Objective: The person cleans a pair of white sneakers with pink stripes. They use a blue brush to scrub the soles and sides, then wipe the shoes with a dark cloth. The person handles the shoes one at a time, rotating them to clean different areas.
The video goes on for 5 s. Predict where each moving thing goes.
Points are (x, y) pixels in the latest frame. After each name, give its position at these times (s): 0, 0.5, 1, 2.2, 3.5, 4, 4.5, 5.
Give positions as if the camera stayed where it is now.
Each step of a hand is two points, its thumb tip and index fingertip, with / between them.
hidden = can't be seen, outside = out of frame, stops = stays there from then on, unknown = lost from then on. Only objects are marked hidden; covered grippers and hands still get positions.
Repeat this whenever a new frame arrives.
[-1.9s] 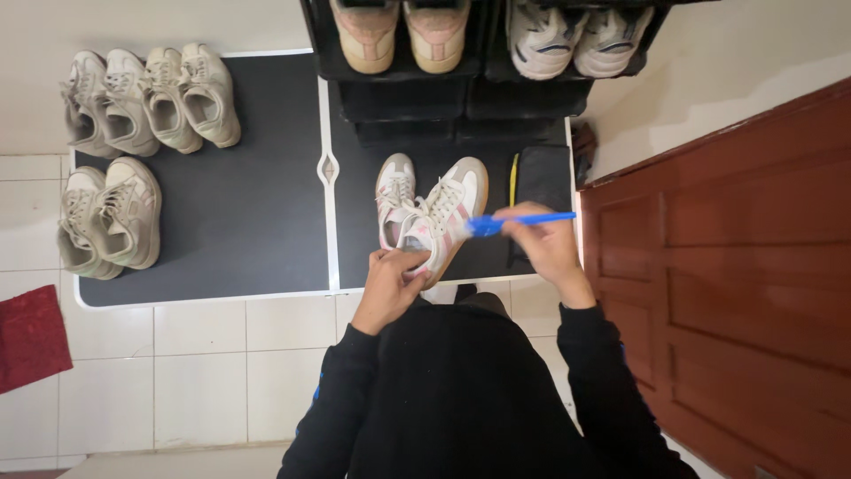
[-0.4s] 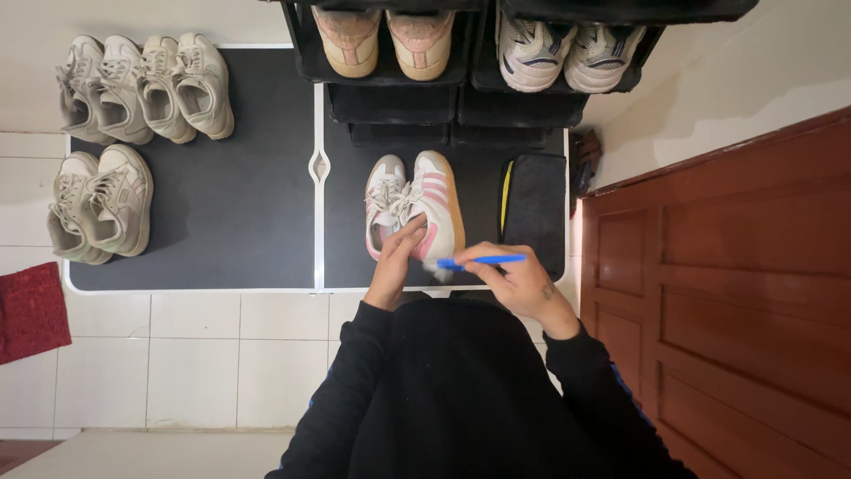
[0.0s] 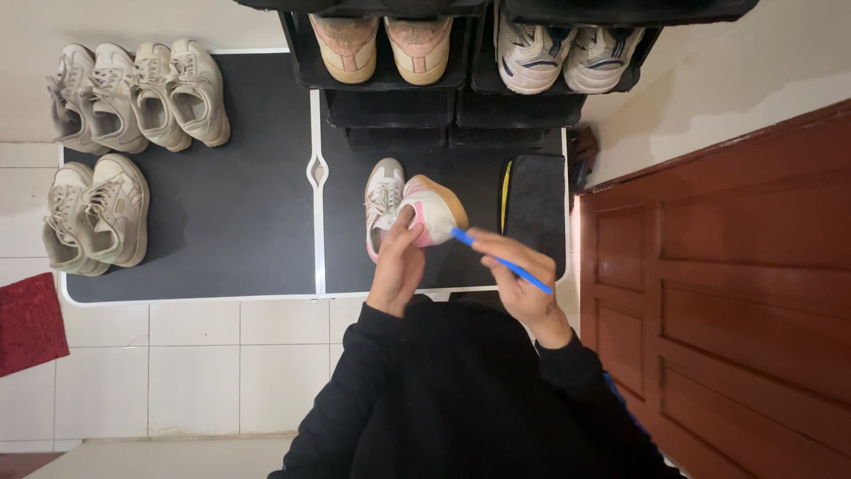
white sneaker with pink stripes: (432, 212) (432, 208) (423, 211) (419, 236) (448, 226) (465, 232) (522, 245) (517, 244)
blue brush: (495, 255) (476, 269) (484, 243) (491, 211) (570, 207) (576, 209) (688, 220) (671, 252)
left hand: (417, 224)/(424, 198) (391, 214)/(400, 196) (373, 225)/(385, 208) (360, 240)/(383, 229) (392, 246)/(413, 224) (407, 264)/(435, 236) (439, 279)/(482, 228) (435, 278)/(471, 249)
right hand: (479, 258)/(472, 247) (467, 267)/(460, 253) (487, 235)/(476, 226) (485, 205)/(477, 192) (564, 211)/(553, 200) (580, 212)/(567, 201) (683, 221)/(677, 208) (615, 230)/(615, 223)

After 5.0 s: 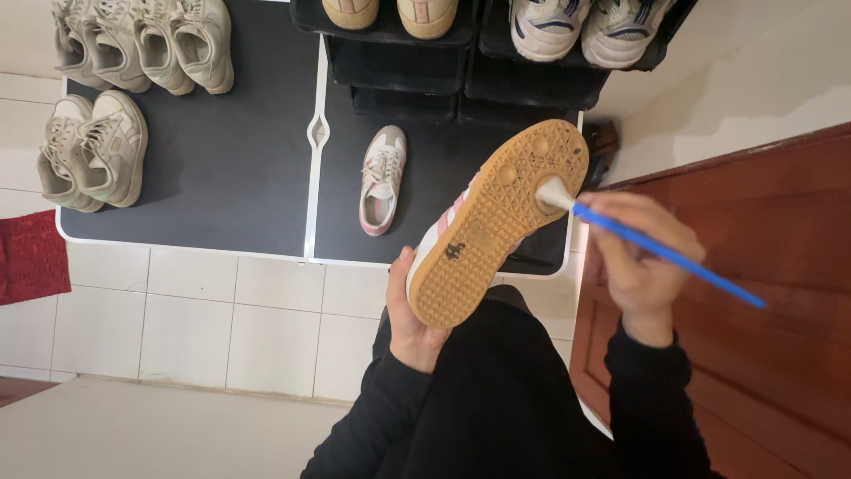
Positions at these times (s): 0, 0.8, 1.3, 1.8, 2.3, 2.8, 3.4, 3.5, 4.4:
white sneaker with pink stripes: (493, 222) (445, 195) (419, 186) (413, 213) (398, 194) (413, 174) (424, 173) (421, 173) (425, 164)
white sneaker with pink stripes: (382, 180) (382, 180) (382, 180) (382, 180) (382, 180) (382, 180) (382, 180) (382, 180) (346, 179)
blue brush: (645, 243) (505, 275) (507, 213) (482, 226) (547, 180) (541, 180) (524, 242) (523, 239) (438, 209)
left hand: (404, 247)/(447, 223) (366, 211)/(404, 190) (338, 193)/(380, 162) (339, 225)/(370, 212) (347, 237)/(358, 211) (410, 229)/(406, 208) (440, 218)/(435, 204) (438, 225)/(433, 207) (334, 206)/(338, 192)
right hand: (591, 216)/(592, 208) (474, 253)/(460, 248) (463, 190)/(453, 180) (465, 200)/(443, 190) (491, 166)/(486, 150) (512, 174)/(518, 165) (511, 235)/(511, 231) (510, 232)/(510, 228) (416, 202)/(417, 196)

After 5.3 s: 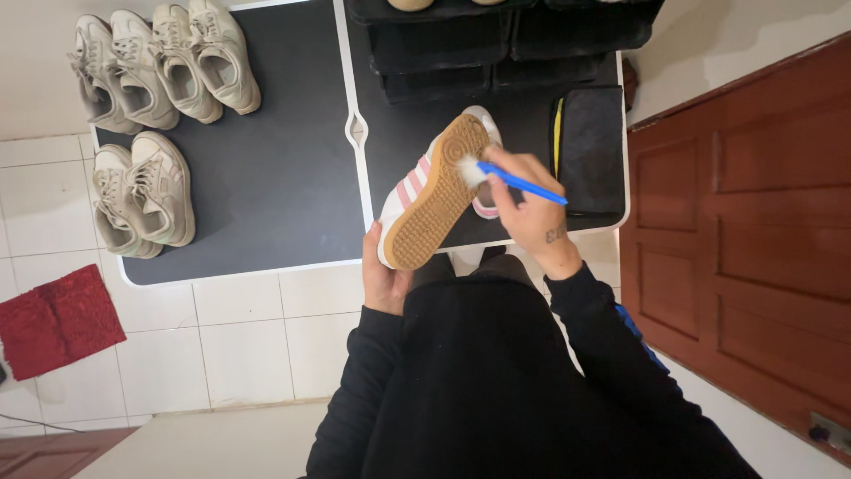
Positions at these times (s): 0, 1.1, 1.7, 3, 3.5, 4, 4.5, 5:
white sneaker with pink stripes: (432, 193) (482, 167) (553, 160) (582, 157) (587, 134) (573, 112) (583, 99) (576, 85)
blue brush: (513, 182) (564, 187) (685, 133) (764, 92) (691, 143) (665, 141) (642, 129) (599, 137)
left hand: (373, 225)/(397, 208) (442, 217)/(441, 196) (467, 196)/(484, 181) (487, 185)/(506, 173) (493, 157)/(511, 148) (488, 134)/(511, 125) (505, 111)/(529, 98) (498, 99)/(516, 98)
right hand: (488, 181)/(482, 163) (528, 178)/(516, 167) (645, 125)/(643, 114) (713, 88)/(712, 70) (663, 130)/(655, 114) (643, 129)/(637, 114) (624, 112)/(621, 96) (585, 122)/(583, 105)

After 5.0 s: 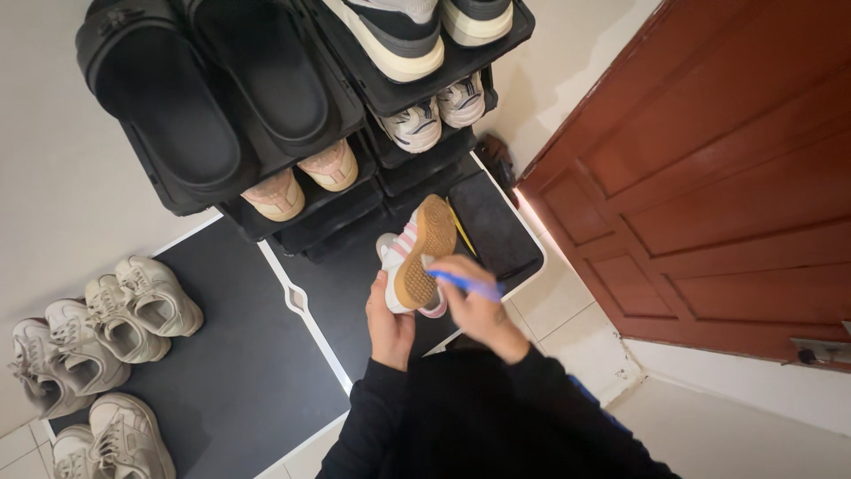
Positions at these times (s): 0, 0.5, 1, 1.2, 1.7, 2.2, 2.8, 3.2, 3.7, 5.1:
white sneaker with pink stripes: (420, 254) (414, 260) (385, 259) (356, 262) (320, 263) (308, 260) (306, 255) (303, 260) (308, 263) (327, 246)
blue brush: (460, 281) (483, 258) (432, 266) (415, 270) (370, 283) (343, 291) (357, 256) (362, 256) (364, 271) (355, 262)
left hand: (376, 275)/(392, 265) (371, 279)/(388, 268) (345, 269)/(364, 259) (316, 273)/(339, 262) (276, 269)/(304, 259) (256, 263)/(291, 253) (262, 256)/(296, 247) (260, 259)/(293, 251) (259, 262)/(294, 253) (282, 251)/(312, 241)
right hand: (443, 276)/(435, 264) (455, 260)/(448, 249) (408, 270)/(403, 262) (391, 274)/(388, 263) (345, 279)/(341, 267) (319, 288)/(312, 285) (338, 259)/(330, 256) (340, 261)/(332, 257) (341, 269)/(333, 266) (334, 263)/(327, 261)

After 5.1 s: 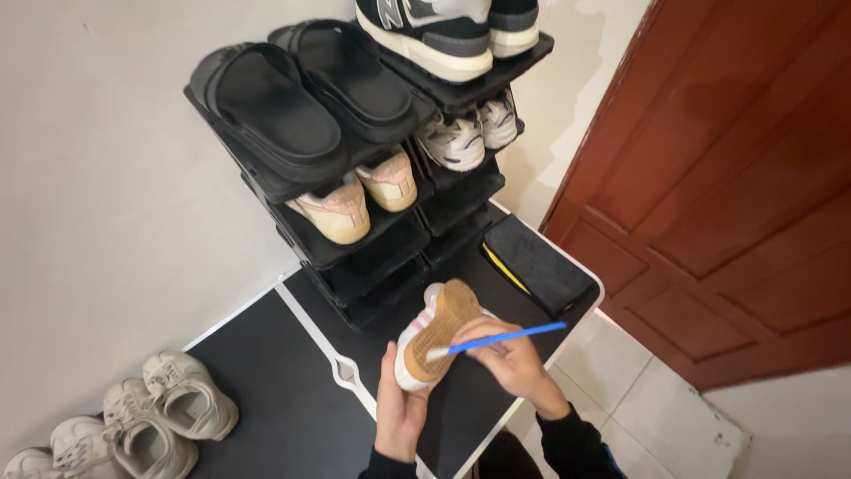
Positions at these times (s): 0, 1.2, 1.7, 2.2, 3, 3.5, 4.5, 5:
white sneaker with pink stripes: (437, 333) (456, 352) (461, 343) (468, 330) (522, 334) (475, 375) (453, 400) (461, 407)
blue brush: (496, 339) (552, 319) (562, 293) (552, 318) (641, 243) (605, 353) (552, 335) (567, 315)
left hand: (389, 345)/(419, 330) (422, 349)/(442, 343) (430, 342)/(446, 335) (469, 354)/(470, 343) (554, 383)/(552, 364) (527, 404)/(515, 394) (517, 429)/(491, 410) (561, 389)/(547, 379)
right hand: (469, 344)/(461, 343) (518, 328)/(511, 317) (528, 296)/(520, 285) (515, 340)/(502, 327) (595, 262)/(587, 256) (566, 374)/(556, 366) (548, 349)/(551, 343) (598, 308)/(610, 289)

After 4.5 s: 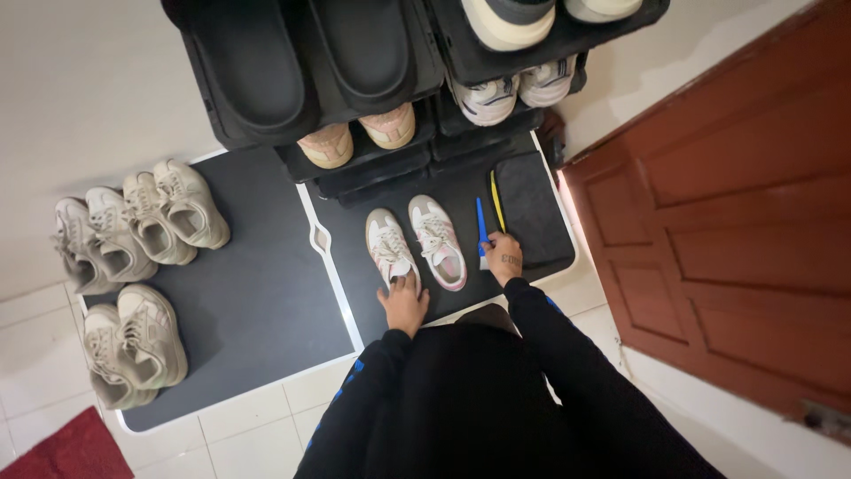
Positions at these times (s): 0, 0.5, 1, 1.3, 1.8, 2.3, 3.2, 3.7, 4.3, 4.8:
white sneaker with pink stripes: (436, 242) (436, 242) (436, 242) (436, 242) (436, 242) (440, 232) (434, 236) (438, 245) (452, 264) (456, 248)
blue brush: (483, 234) (504, 223) stops
dark cloth with yellow edge: (531, 210) (531, 210) (545, 204) (549, 218) (548, 206) (539, 205) (535, 234) (543, 245) (616, 213) (589, 210)
left hand: (424, 292)/(410, 271) (467, 280)/(460, 268) (538, 275)/(545, 246) (542, 274)/(546, 259) (537, 201)/(525, 182) (493, 259)/(476, 244) (479, 269)/(470, 264) (475, 276)/(461, 266) (481, 278)/(463, 263) (505, 268)/(509, 256)
right hand: (482, 241)/(488, 236) (550, 220)/(573, 206) (569, 233)/(581, 223) (571, 256)/(581, 244) (593, 191)/(588, 191) (552, 206)/(573, 188) (550, 225)/(541, 221) (582, 227)/(554, 226) (620, 203)/(615, 197) (598, 205)/(588, 203)

